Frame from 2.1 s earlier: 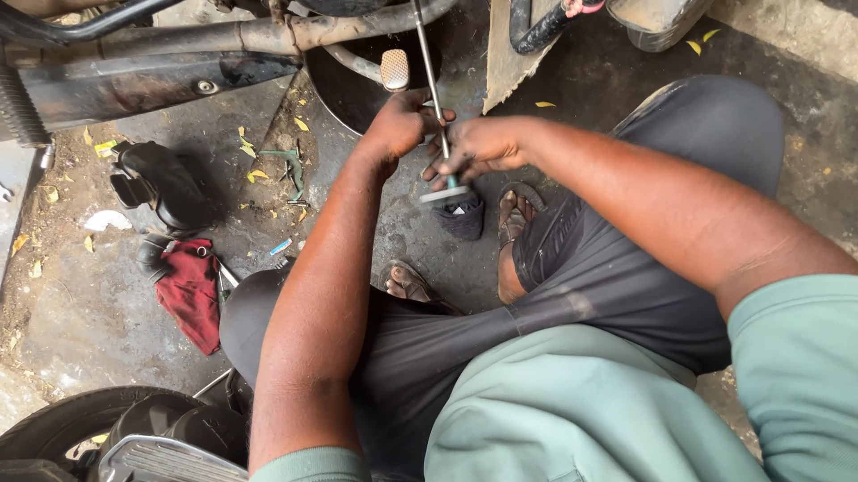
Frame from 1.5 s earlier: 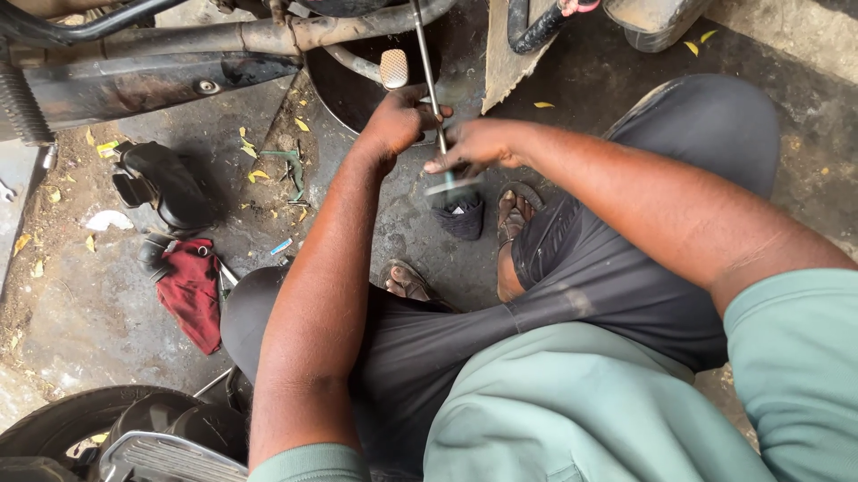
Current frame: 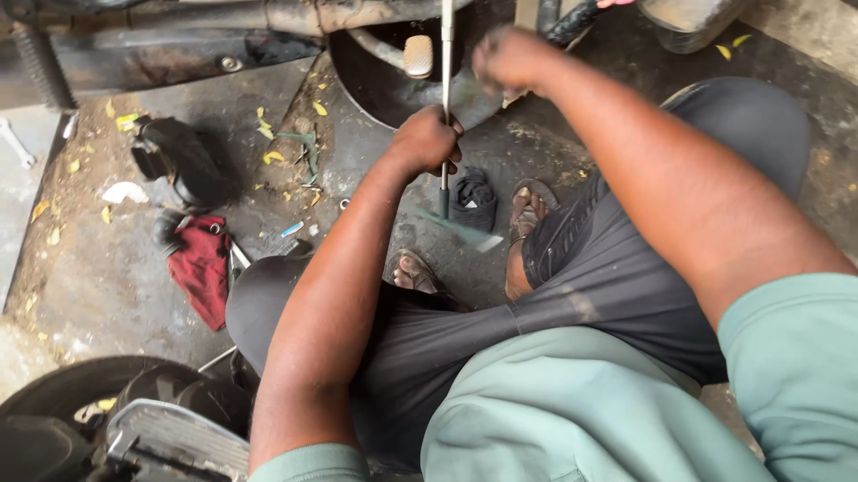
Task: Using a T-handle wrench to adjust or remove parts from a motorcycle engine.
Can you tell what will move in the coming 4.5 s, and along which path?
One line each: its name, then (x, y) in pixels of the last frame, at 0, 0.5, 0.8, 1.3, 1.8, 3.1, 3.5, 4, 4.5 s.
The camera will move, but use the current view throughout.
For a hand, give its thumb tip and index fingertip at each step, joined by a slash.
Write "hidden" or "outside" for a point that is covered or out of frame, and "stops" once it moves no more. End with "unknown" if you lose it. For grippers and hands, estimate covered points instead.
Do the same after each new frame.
T-handle wrench with green handle: (446, 107) (273, 128) (292, 128) (394, 107) (499, 67) (489, 93) (494, 94) (491, 87) (485, 77)
left hand: (457, 126)/(459, 129) (287, 113)/(291, 109) (299, 105)/(301, 101) (393, 66)/(402, 50) (510, 103)/(510, 78) (494, 176)/(472, 138) (526, 178)/(525, 184) (423, 186)/(401, 176) (467, 105)/(457, 81)
right hand: (479, 77)/(476, 82) (442, 39)/(445, 45) (417, 140)/(419, 144) (428, 185)/(423, 206) (494, 135)/(494, 128) (506, 185)/(522, 185) (497, 202)/(495, 168) (481, 147)/(478, 143) (479, 148)/(474, 138)

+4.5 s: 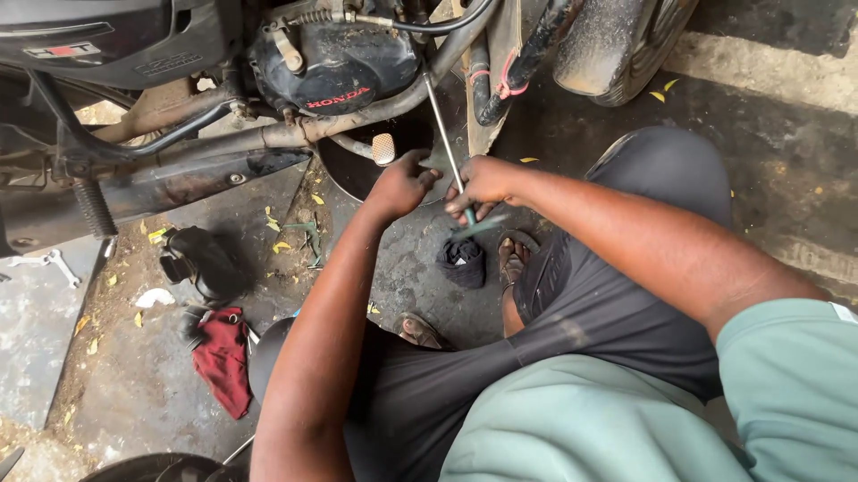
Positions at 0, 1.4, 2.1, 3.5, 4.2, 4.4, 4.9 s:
T-handle wrench with green handle: (449, 150) (448, 156) (446, 156) (449, 157) (396, 176) (309, 188) (278, 197)
left hand: (438, 174)/(428, 156) (446, 175)/(449, 147) (445, 169)/(444, 143) (446, 167)/(449, 145) (403, 204)/(407, 207) (337, 209)/(336, 206) (287, 188)/(287, 188)
right hand: (452, 208)/(449, 200) (454, 210)/(450, 206) (454, 209)/(453, 209) (449, 206)/(447, 206) (443, 104)/(435, 110) unknown

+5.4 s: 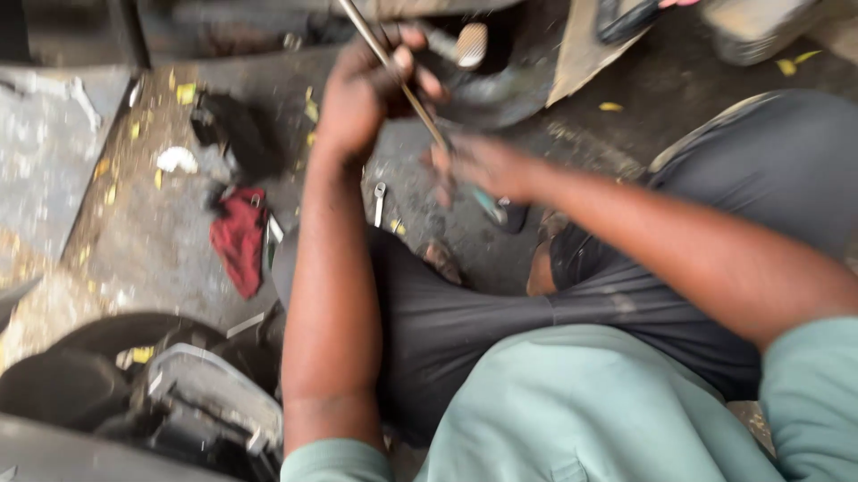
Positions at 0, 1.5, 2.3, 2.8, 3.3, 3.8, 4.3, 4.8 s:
T-handle wrench with green handle: (416, 102) (541, 64) (538, 59) (555, 49) (543, 63) (551, 57) (533, 57) (504, 62)
left hand: (411, 55)/(421, 41) (519, 151)/(515, 132) (520, 154)/(513, 134) (531, 174)/(521, 152) (561, 141)/(571, 160) (423, 122)/(402, 119) (477, 71)/(462, 64) (497, 85)/(499, 68)
right hand: (437, 156)/(426, 164) (538, 165)/(547, 176) (526, 160)/(554, 170) (532, 164)/(555, 169) (546, 124)/(536, 127) (534, 124)/(535, 129) (512, 122)/(511, 120) (483, 147)/(480, 142)

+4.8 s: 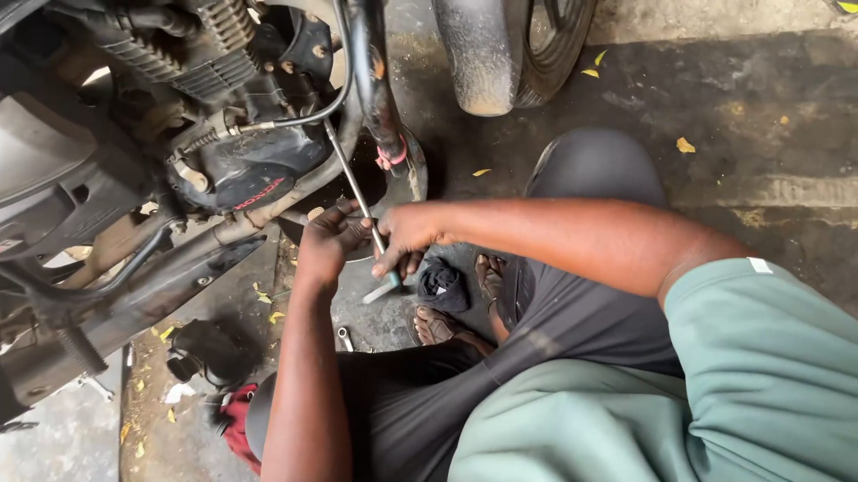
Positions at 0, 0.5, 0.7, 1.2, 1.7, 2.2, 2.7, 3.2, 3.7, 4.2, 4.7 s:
left hand: (365, 221)/(364, 204) (363, 223)/(361, 200) (361, 224)/(361, 200) (364, 234)/(359, 202) stops
right hand: (380, 271)/(381, 264) (370, 274)/(382, 266) (369, 266)/(367, 262) (372, 267)/(373, 264) (371, 270)/(379, 265) (365, 267)/(360, 258) (369, 264)/(368, 259) (364, 265)/(366, 252) (367, 271)/(364, 266) (366, 271)/(359, 264) (358, 270)/(366, 264)

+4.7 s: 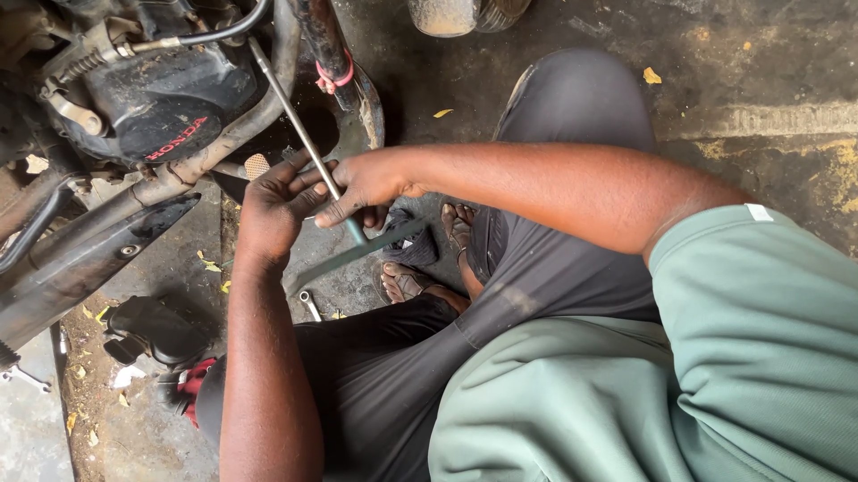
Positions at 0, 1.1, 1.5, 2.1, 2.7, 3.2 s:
T-handle wrench with green handle: (307, 142) (307, 139) (350, 161) (362, 155) (361, 160) (337, 207)
small metal bolt: hidden hidden hidden hidden (272, 65) (260, 197)
left hand: (325, 188)/(317, 152) (317, 175)/(312, 145) (271, 80)/(276, 72) (253, 59)/(270, 49) (256, 85)/(276, 82) (235, 209)/(264, 202)
right hand: (326, 224)/(334, 218) (333, 225)/(341, 221) (373, 229)/(378, 224) (389, 218)/(393, 216) (387, 217)/(392, 217) (373, 248)/(379, 243)

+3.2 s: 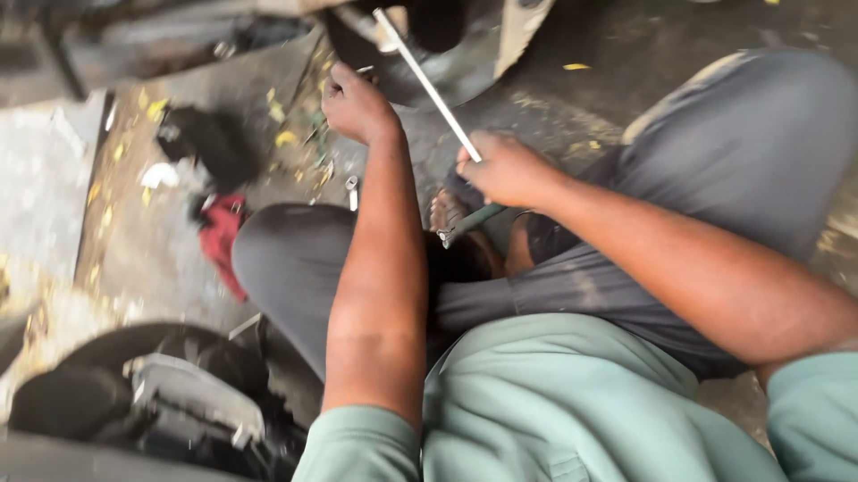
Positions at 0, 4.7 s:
T-handle wrench with green handle: (442, 110) (250, 125)
left hand: (336, 70)/(364, 77) (186, 70)/(191, 72)
right hand: (459, 167)/(465, 165) (587, 79)/(583, 25)

